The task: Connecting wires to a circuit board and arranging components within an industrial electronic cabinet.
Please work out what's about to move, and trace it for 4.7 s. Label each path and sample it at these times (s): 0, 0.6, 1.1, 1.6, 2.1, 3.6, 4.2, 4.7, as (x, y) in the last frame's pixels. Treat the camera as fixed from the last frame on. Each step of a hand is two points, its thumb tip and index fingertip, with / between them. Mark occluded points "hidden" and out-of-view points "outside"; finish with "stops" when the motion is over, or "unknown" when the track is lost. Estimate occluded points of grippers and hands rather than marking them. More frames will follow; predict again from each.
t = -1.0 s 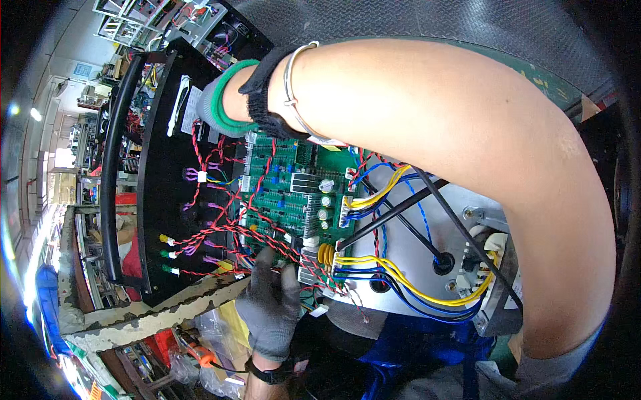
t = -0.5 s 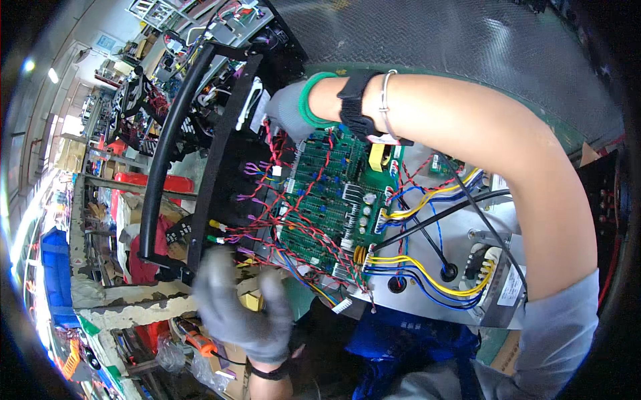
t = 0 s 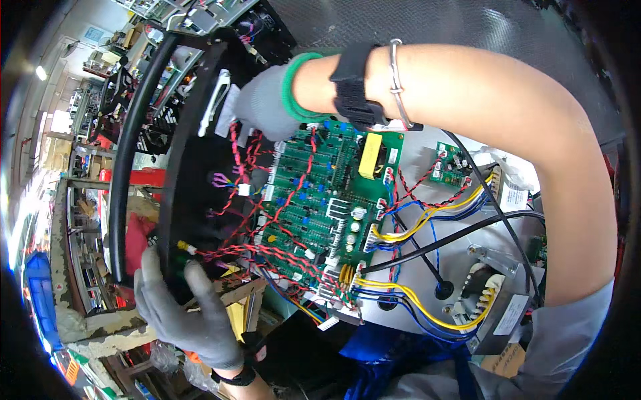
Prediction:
bunch of red-black twisted wires with white connectors: (262, 252) (262, 252) (262, 252) (262, 252) (238, 243) (255, 249) (237, 294) (260, 288)
red-black twisted wire lead: (235, 145) (221, 148) (269, 126) (286, 95) (233, 152) stops
left hand: (188, 265)/(150, 251) (182, 268)/(147, 252) (194, 258)/(156, 247) (209, 249)/(163, 238) (310, 318)/(297, 299) (250, 265)/(278, 249) (227, 313)/(252, 307) (262, 318)/(292, 300)
right hand: (274, 131)/(264, 121) (273, 133)/(268, 121) (279, 129)/(274, 113) (299, 104)/(296, 88) (254, 282)/(250, 251) (286, 293)/(283, 279) (305, 245)/(310, 232) (321, 232)/(325, 208)

